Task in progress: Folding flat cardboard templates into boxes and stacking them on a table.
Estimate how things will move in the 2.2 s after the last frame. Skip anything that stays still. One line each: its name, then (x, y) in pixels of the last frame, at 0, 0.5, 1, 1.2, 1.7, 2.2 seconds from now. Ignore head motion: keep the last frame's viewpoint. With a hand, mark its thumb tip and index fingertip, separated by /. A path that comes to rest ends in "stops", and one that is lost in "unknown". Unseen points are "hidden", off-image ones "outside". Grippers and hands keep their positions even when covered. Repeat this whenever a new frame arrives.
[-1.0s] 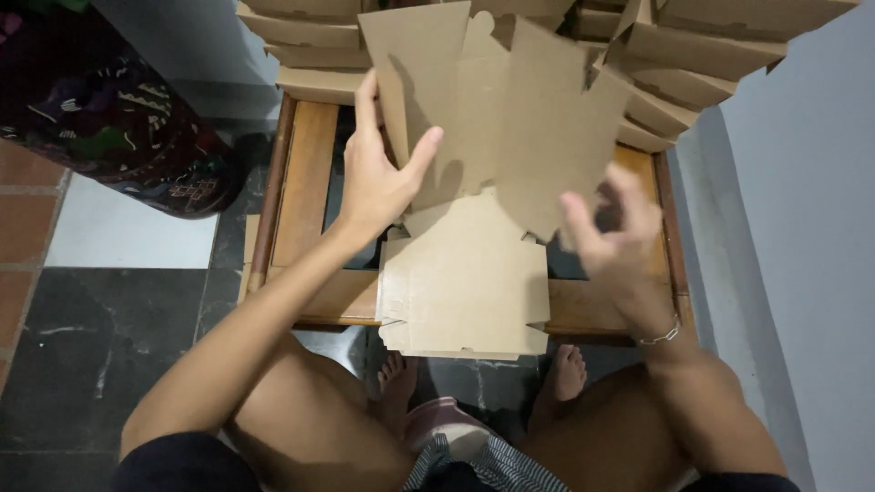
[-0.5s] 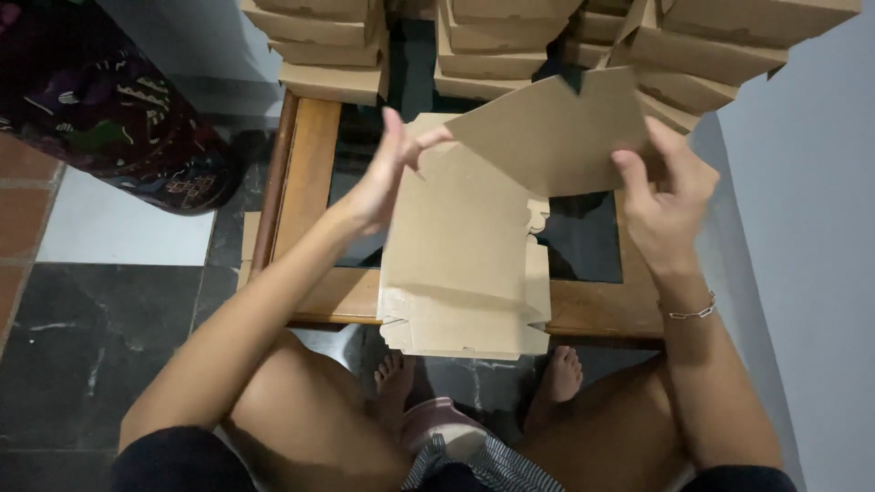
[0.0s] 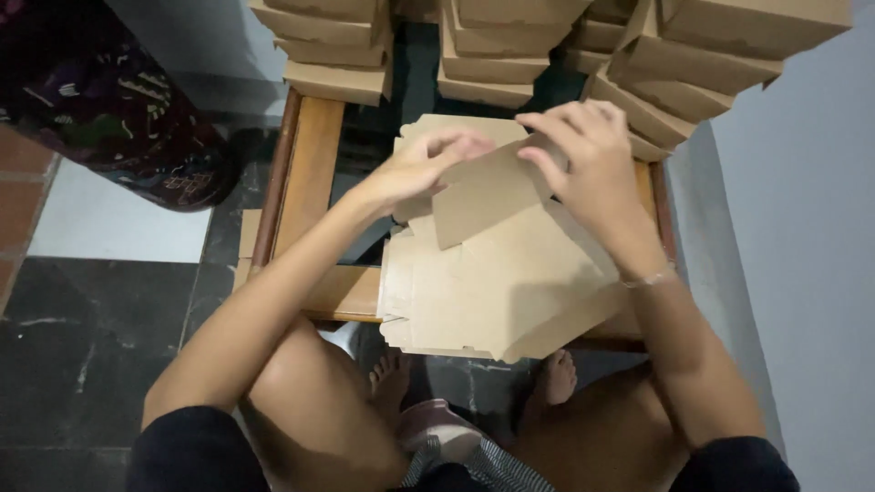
flat brown cardboard box template: (509, 235) (484, 234) (474, 232) stops
left hand: (481, 135)/(493, 139) (451, 141)/(458, 126) (442, 154)/(451, 135) (443, 150)/(452, 136) (449, 151)/(454, 144) (455, 158)/(450, 159)
right hand: (518, 151)/(523, 121) (473, 147)/(479, 123) (475, 154)/(466, 136) (477, 150)/(468, 133) (482, 148)/(488, 154) (487, 160)/(485, 164)

